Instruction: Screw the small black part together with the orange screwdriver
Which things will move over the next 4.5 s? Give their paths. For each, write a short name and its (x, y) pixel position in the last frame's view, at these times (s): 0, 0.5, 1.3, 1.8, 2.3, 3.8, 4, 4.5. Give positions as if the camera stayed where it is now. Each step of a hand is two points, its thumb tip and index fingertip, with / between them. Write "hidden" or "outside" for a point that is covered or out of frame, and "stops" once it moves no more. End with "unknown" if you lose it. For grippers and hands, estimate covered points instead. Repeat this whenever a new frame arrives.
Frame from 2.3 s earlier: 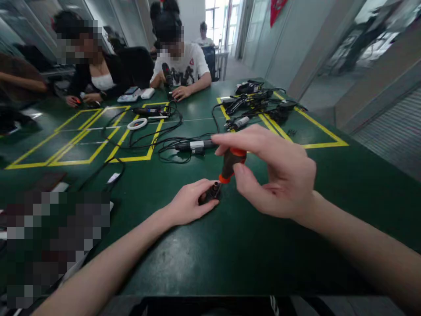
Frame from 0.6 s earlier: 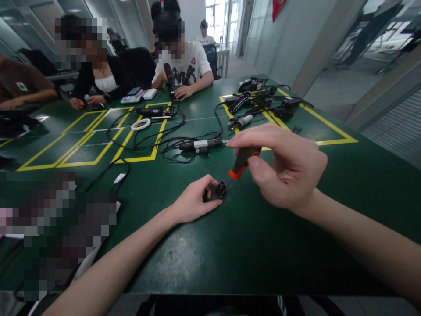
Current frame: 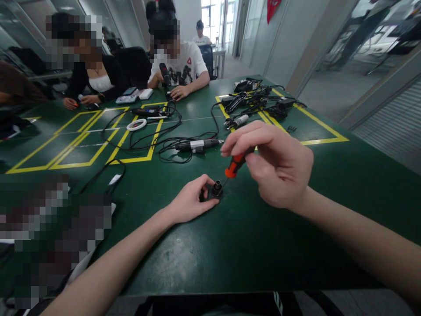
orange and black screwdriver: (236, 162) (231, 163) (232, 168) (228, 168) (230, 163) (225, 157) stops
right hand: (245, 155)/(228, 164) (221, 167)/(219, 161) (226, 164)/(215, 164) (226, 167)/(210, 165) (222, 171)/(215, 169) (217, 167)/(205, 149) (221, 166)/(201, 133) (214, 167)/(200, 138)

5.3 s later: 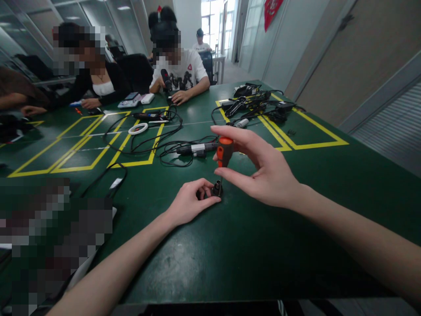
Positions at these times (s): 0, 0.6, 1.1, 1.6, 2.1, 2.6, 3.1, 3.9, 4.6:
orange and black screwdriver: (223, 156) (231, 157) (232, 159) (232, 160) (230, 158) (232, 167) (232, 163) (228, 158) (229, 158)
small black part: (213, 190) (213, 190) (213, 190) (213, 191) (211, 191) (209, 195) (207, 194) stops
left hand: (222, 199)/(214, 193) (221, 199)/(213, 194) (220, 199)/(213, 194) (219, 200)/(213, 195) (216, 199)/(215, 193) (217, 202)/(209, 198) (215, 202)/(213, 194) (210, 203)/(212, 189) (212, 206)/(210, 195)
right hand: (217, 171)/(204, 137) (221, 162)/(213, 146) (224, 162)/(214, 149) (226, 162)/(216, 154) (225, 168)/(215, 156) (227, 175)/(215, 166) (228, 172)/(214, 160) (235, 158)/(208, 152) (231, 160)/(208, 154)

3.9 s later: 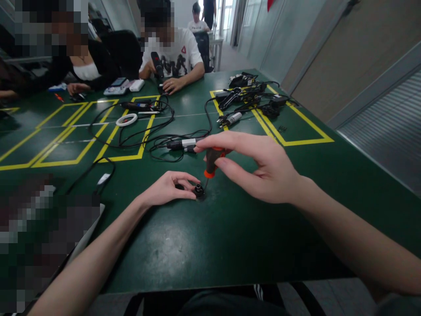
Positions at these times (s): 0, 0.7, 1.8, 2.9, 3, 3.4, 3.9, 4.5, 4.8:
right hand: (220, 161)/(193, 155) (216, 162)/(192, 157) (216, 169)/(203, 166) (221, 164)/(199, 163) (214, 170)/(200, 165) (212, 169)/(204, 168) (224, 162)/(201, 161) (212, 170)/(194, 162) (219, 164)/(193, 163)

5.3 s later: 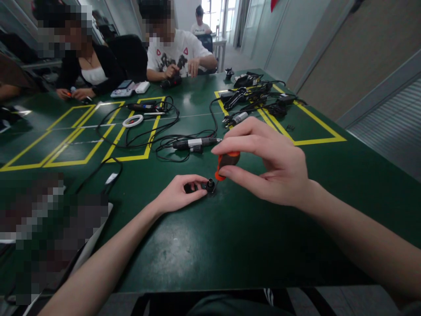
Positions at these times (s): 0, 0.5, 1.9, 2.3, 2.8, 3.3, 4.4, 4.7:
orange and black screwdriver: (226, 162) (224, 159) (224, 157) (220, 159) (223, 156) (220, 157) (224, 154) (224, 157)
right hand: (219, 167)/(207, 159) (227, 160)/(203, 152) (218, 169)/(200, 127) (220, 174)/(203, 125) (221, 174)/(213, 141) (217, 167)/(206, 143) (228, 166)/(214, 140) (227, 165)/(209, 153)

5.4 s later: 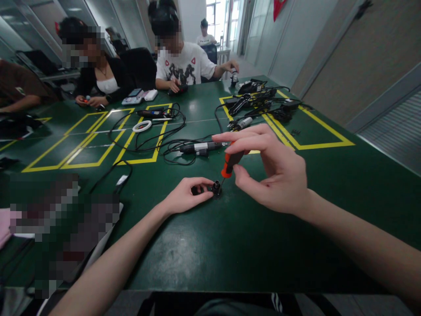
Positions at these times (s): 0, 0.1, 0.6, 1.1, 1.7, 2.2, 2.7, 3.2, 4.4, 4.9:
orange and black screwdriver: (231, 162) (232, 162) (231, 161) (230, 160) (230, 162) (227, 162) (229, 160) (229, 158) (245, 165) (229, 161)
right hand: (235, 169)/(222, 159) (237, 169)/(221, 158) (238, 166)/(222, 158) (235, 167)/(220, 152) (233, 170)/(219, 158) (227, 166)/(212, 156) (223, 168)/(204, 140) (224, 172)/(219, 136) (209, 174)/(229, 176) (208, 181)/(220, 176)

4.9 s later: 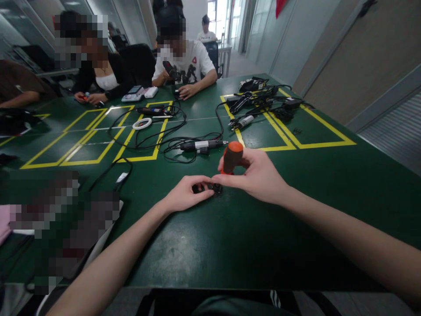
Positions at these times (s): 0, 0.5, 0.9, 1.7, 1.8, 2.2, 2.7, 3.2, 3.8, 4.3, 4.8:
orange and black screwdriver: (231, 159) (227, 159) (226, 156) (231, 157) (233, 155) (231, 155) (235, 157) (236, 157) (233, 155) (236, 157) (249, 164)
right hand: (209, 179)/(221, 174) (214, 182)/(214, 184) (217, 181)/(207, 174) (216, 179)/(212, 172) (216, 175)/(213, 172) (221, 179)/(212, 169) (218, 176)/(214, 169) (217, 175)/(217, 167) (222, 178)/(215, 168) (222, 177)/(214, 168) (218, 179)/(218, 175)

